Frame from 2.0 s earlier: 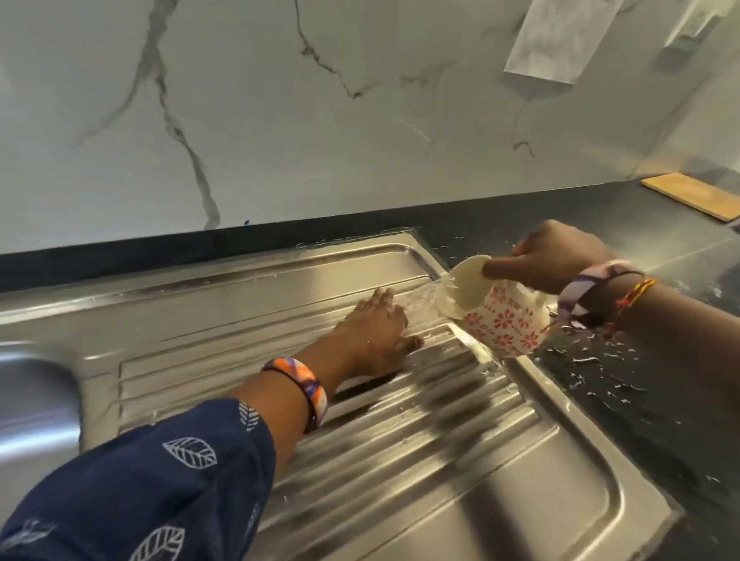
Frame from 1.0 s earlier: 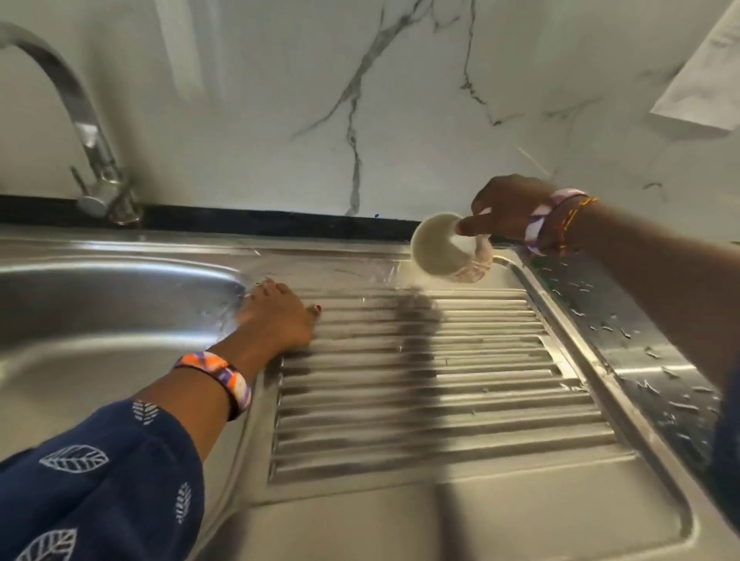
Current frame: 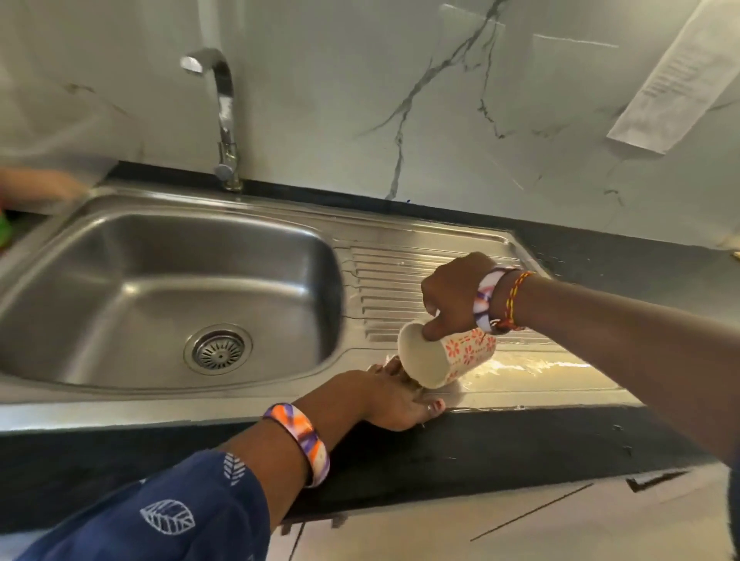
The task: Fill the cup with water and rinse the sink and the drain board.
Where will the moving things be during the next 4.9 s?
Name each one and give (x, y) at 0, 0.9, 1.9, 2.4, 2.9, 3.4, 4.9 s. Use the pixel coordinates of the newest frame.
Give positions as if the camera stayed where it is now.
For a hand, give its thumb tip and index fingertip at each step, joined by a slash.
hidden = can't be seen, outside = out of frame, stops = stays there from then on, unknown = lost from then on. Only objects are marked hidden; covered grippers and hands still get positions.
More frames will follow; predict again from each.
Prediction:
cream mug with red flowers: (445, 352) outside (222, 233) (205, 227) (199, 233) stops
left hand: (443, 404)/(440, 367) outside (219, 141)/(205, 145) (203, 178)/(201, 176) (201, 175)/(189, 174) stops
right hand: (408, 331)/(430, 310) outside (236, 193)/(244, 220) (227, 201)/(224, 222) (218, 208)/(218, 229) stops

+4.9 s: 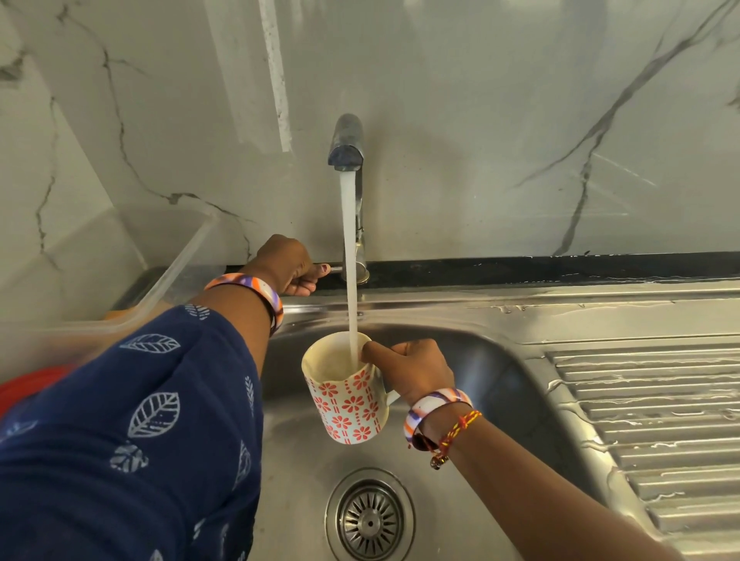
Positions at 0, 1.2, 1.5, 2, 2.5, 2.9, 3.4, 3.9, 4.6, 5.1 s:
cream mug with red flowers: (346, 389) (355, 412) (352, 417) (377, 324) (573, 299) (494, 282) (456, 299) (272, 316) (183, 557) outside
chrome faucet handle: (336, 268) (335, 269) (336, 270) (356, 241) (354, 261) stops
left hand: (326, 271)/(316, 282) (324, 273)/(318, 288) (324, 273)/(319, 287) (359, 238)/(345, 244) (477, 317)/(450, 265) (446, 353)/(439, 304) (336, 349)/(313, 304) (231, 419)/(194, 365) outside outside
right hand: (359, 339)/(370, 373) (369, 379)/(376, 400) (369, 384)/(376, 405) (417, 278)/(434, 306) (576, 248)/(593, 258) (510, 238)/(521, 261) (414, 251)/(441, 264) (233, 268)/(266, 279) (147, 492)/(209, 454) outside

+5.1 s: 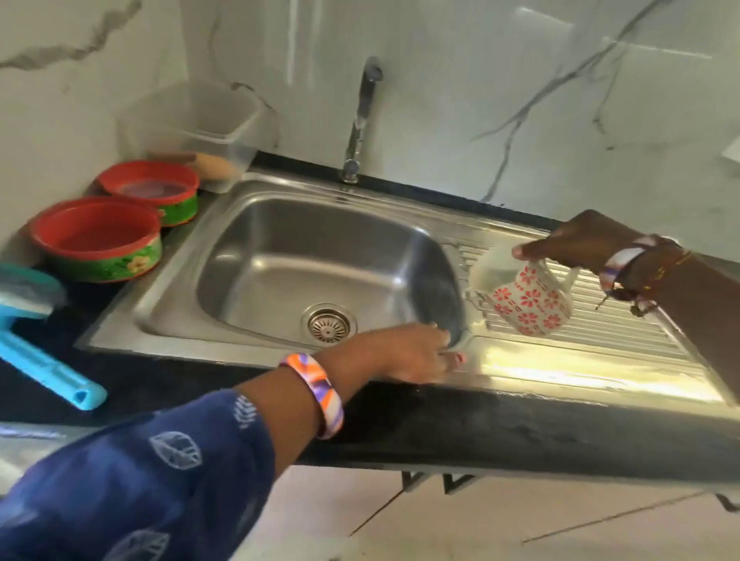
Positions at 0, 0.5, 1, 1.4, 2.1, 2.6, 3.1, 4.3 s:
cream mug with red flowers: (523, 291) (482, 341) (239, 294) (233, 207) (265, 198) (345, 226) (346, 212) (333, 259)
left hand: (463, 353)/(447, 333) (402, 360)/(385, 361) (167, 331)/(164, 325) (181, 324)/(173, 293) (202, 265)/(205, 256) (306, 166)/(284, 182) (356, 149)/(353, 158) (343, 162)/(345, 167)
right hand: (511, 249)/(535, 263) (448, 297)/(478, 310) (189, 254)/(225, 251) (191, 157)/(225, 169) (240, 153)/(256, 166) (354, 196)/(355, 211) (361, 199)/(365, 211) (351, 244)/(349, 258)

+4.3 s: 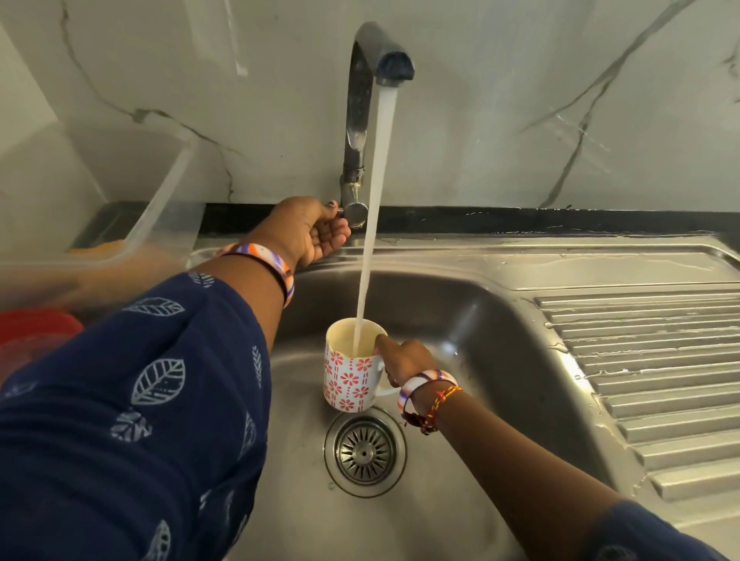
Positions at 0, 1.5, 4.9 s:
cream mug with red flowers: (353, 365) (354, 332) (471, 255)
chrome faucet handle: (345, 209) (345, 209) (357, 201)
left hand: (338, 209)/(344, 220) (338, 206)/(349, 221) (440, 282)/(452, 280)
right hand: (375, 333)/(376, 360) (377, 285)/(374, 313) (472, 235)/(482, 226)

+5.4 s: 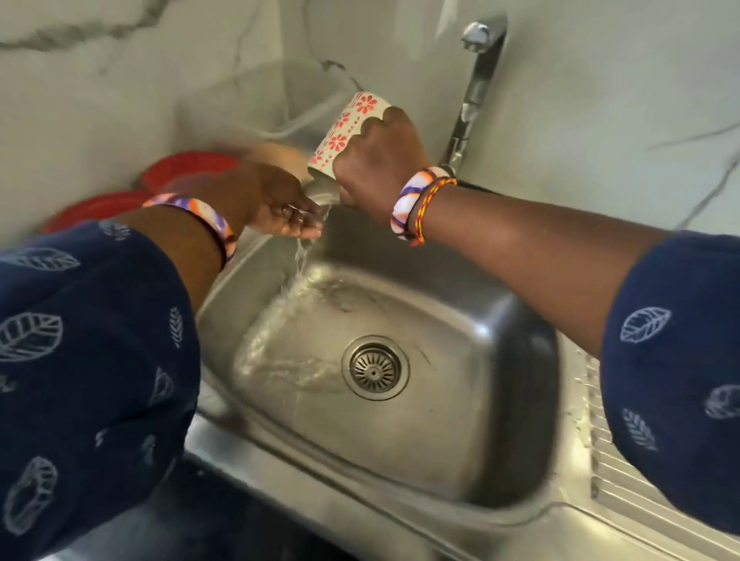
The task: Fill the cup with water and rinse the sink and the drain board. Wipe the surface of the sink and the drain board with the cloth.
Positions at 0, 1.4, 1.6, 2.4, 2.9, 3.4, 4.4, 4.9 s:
cream mug with red flowers: (347, 134) (380, 280) (380, 222) (405, 147) stops
orange cloth: (281, 158) (281, 158) (281, 158) (281, 158) (281, 158) (252, 123) outside hidden
left hand: (309, 210)/(317, 215) (377, 305)/(345, 199) (389, 228)/(360, 147) (410, 115)/(392, 60) (223, 116)/(221, 111) (212, 106)/(217, 111) unknown
right hand: (352, 163)/(354, 162) (396, 238)/(390, 279) (397, 190)/(398, 209) (395, 205)/(390, 192) (249, 85)/(238, 86) (244, 95)/(255, 105) outside unknown

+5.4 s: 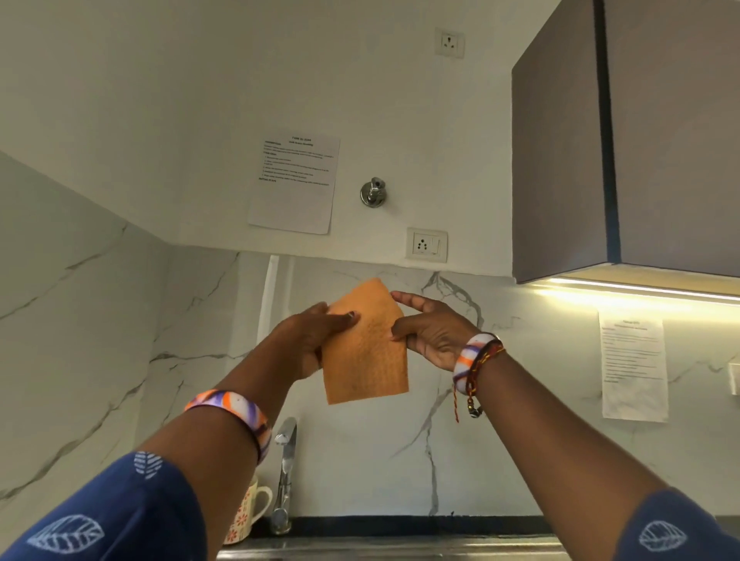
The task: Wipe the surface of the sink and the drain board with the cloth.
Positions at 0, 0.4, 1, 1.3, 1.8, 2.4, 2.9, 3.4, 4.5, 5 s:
orange cloth: (365, 345) (370, 391) (355, 379) (332, 410) (356, 533) (261, 559) (299, 559) outside (454, 536) outside
left hand: (363, 323)/(334, 310) (370, 371)/(350, 359) (344, 354)/(338, 363) (313, 394)/(307, 409) outside outside outside outside outside outside
right hand: (384, 341)/(384, 305) (383, 369)/(395, 331) (379, 353)/(388, 352) (323, 409)/(301, 423) (353, 536)/(355, 530) outside/(251, 556) outside/(305, 544) outside/(188, 559) (461, 544)/(452, 539) outside

